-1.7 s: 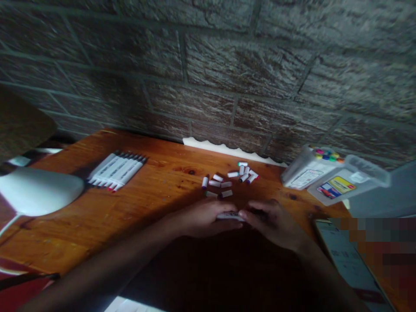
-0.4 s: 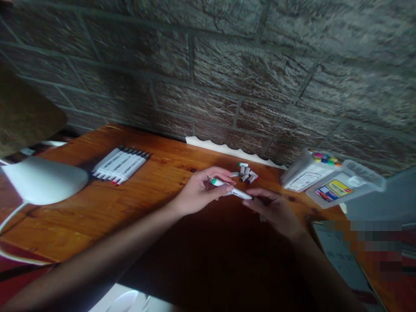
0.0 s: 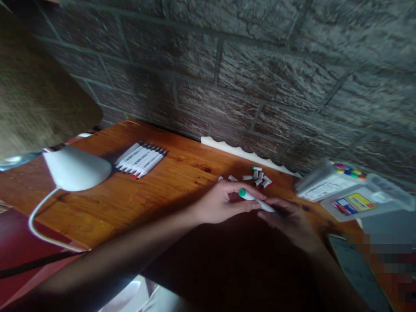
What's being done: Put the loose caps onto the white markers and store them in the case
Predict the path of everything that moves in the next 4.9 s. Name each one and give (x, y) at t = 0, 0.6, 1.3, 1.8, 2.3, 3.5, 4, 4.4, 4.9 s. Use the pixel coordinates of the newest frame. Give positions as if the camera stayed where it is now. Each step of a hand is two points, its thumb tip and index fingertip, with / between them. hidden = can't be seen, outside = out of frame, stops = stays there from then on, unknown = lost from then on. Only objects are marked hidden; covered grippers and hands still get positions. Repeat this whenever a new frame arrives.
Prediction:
white marker with green ends: (257, 201) (263, 225) (245, 224) (237, 216) (256, 202) (293, 227) (295, 222) (291, 221) (292, 228)
left hand: (259, 210)/(266, 202) (277, 231)/(268, 239) (243, 181)/(249, 208) (223, 162)/(242, 183) (255, 189)/(259, 198) (254, 197)/(241, 210) (251, 197)/(236, 209) stops
right hand: (260, 216)/(259, 206) (269, 229)/(268, 233) (242, 231)/(243, 227) (239, 227)/(240, 223) (261, 204)/(253, 201) (330, 192)/(310, 224) (326, 192)/(297, 218) (330, 188)/(312, 228) (315, 197)/(293, 217)

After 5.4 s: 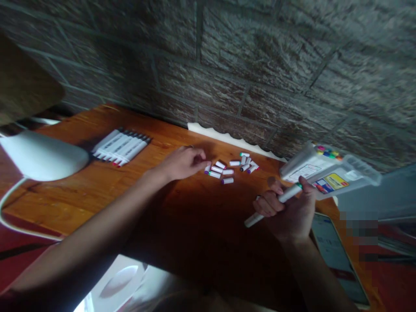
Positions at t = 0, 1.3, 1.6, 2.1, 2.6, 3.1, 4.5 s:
white marker with green ends: (274, 204) (266, 205) (267, 206) (262, 198) (258, 201) (261, 203) (405, 129)
left hand: (211, 163)/(206, 164) (222, 180)/(225, 179) (221, 179)/(223, 178) (222, 176)/(224, 175) (221, 175)/(223, 174) (220, 175)/(222, 175) (218, 173)/(220, 173)
right hand: (304, 174)/(284, 196) (294, 186)/(271, 217) (285, 189)/(273, 217) (274, 184)/(254, 203) (256, 186)/(247, 183) (284, 172)/(273, 207) outside/(398, 137)

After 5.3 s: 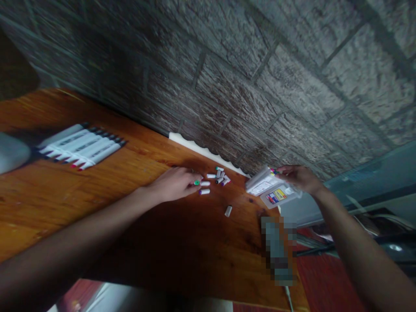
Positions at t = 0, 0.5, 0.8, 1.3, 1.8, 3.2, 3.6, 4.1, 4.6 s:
white marker with green ends: (274, 172) (278, 173) (275, 173) (276, 175) (212, 187) (201, 173) (203, 174) (193, 167) (204, 172)
white cap with bright green end: (197, 183) (197, 184) (198, 184) (201, 177) hidden (203, 181) (200, 192) (225, 183) (221, 186)
white cap with dark green end: hidden hidden hidden hidden (214, 212) hidden hidden (226, 215) (226, 215)
left hand: (200, 187)/(199, 187) (201, 188)/(198, 188) (201, 189)/(200, 189) (208, 179)/(215, 178) (214, 174)/(208, 182) (203, 165)/(209, 175) (206, 167)/(210, 175) (193, 159)/(196, 163) (210, 172)/(211, 172)
right hand: (275, 176)/(276, 173) (279, 178)/(277, 175) (274, 177)/(275, 174) (292, 160)/(297, 155) (218, 180)/(212, 182) (202, 190)/(201, 182) (200, 196)/(202, 195) (227, 185)/(229, 182) (218, 191)/(216, 187)

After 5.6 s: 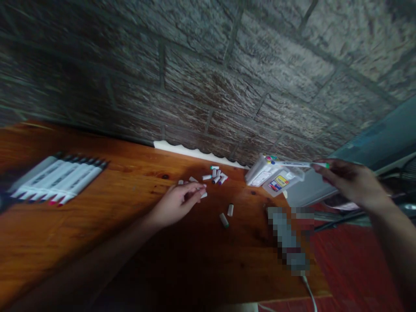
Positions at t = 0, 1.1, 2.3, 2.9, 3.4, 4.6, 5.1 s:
bunch of uncapped white markers: (57, 179) (75, 179) (150, 183) stops
white marker with red tip: (75, 182) (75, 182) (75, 182) (75, 182) (75, 182) (237, 182) (259, 197)
white cap with purple end: hidden (158, 178) (187, 156) (219, 182) (225, 193) (214, 195) (214, 195)
left hand: (204, 193)/(207, 191) (99, 170)/(57, 156) (188, 159)/(187, 152) (213, 184)/(212, 181) (207, 198)/(197, 195) (207, 202)/(208, 195) (212, 206)/(214, 202)
right hand: (314, 168)/(317, 170) (204, 217)/(209, 195) (221, 195)/(221, 187) (228, 193)/(223, 186) (228, 195)/(226, 192) (248, 185)/(244, 180) (250, 187)/(247, 194)

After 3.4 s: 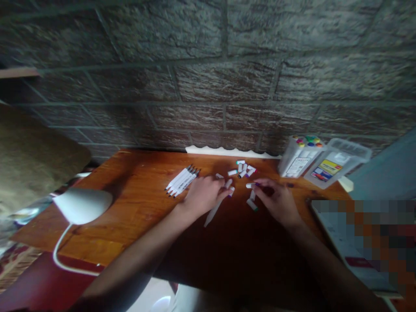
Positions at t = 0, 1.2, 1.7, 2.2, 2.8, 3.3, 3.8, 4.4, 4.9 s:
white marker with red tip: (213, 211) (271, 171) (290, 183) (281, 203) (283, 190) (278, 202) (289, 185) (270, 190) (277, 176)
white cap with purple end: (250, 185) (241, 188) stops
left hand: (231, 192)/(223, 189) (233, 195)/(235, 188) (236, 198)/(239, 195) (237, 197)/(241, 193) (238, 198)/(240, 192) (238, 199)/(242, 192) (237, 198)/(239, 191) (239, 200)/(242, 193) (235, 193)/(237, 186)
right hand: (253, 187)/(252, 185) (271, 174)/(268, 169) (272, 175)/(272, 184) (250, 197)/(250, 192) (259, 188)/(258, 182) (248, 198)/(249, 192) (263, 183)/(263, 180) (252, 192)/(250, 190) (263, 180)/(264, 187)

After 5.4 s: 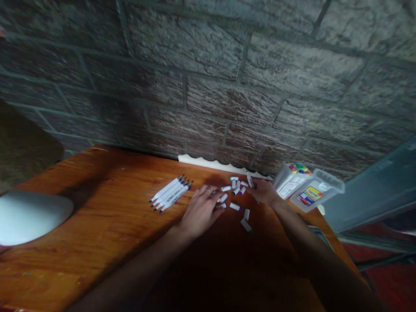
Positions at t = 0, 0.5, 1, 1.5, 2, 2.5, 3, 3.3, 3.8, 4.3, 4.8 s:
white marker with red tip: (251, 182) (250, 210) (263, 209) (227, 165) (234, 175) (249, 202) (246, 210) (251, 230) (255, 240) (255, 240) (259, 234)
white marker cap: (222, 198) (232, 205) (236, 218) (213, 183) (221, 194) (231, 213) (220, 212) (228, 227) hidden hidden hidden
white cap with red end: (244, 184) hidden hidden hidden (249, 187) (275, 189) (267, 208) (273, 233) (274, 238) (271, 237) (274, 230)
left hand: (223, 207)/(226, 195) (240, 206)/(243, 208) (246, 225)/(248, 223) (223, 190)/(223, 187) (229, 200)/(230, 197) (239, 220)/(242, 217) (236, 213)/(240, 208) (245, 228)/(246, 229) (254, 246)/(247, 253) (253, 246)/(248, 252) (257, 244)/(251, 244)
right hand: (245, 184)/(248, 185) (243, 214)/(239, 209) (248, 214)/(248, 210) (219, 186)/(219, 188) (250, 189)/(250, 181) (281, 192)/(278, 182) (267, 200)/(274, 218) (280, 183)/(265, 204) (286, 197)/(269, 222) (276, 200)/(272, 228) (271, 192)/(268, 211)

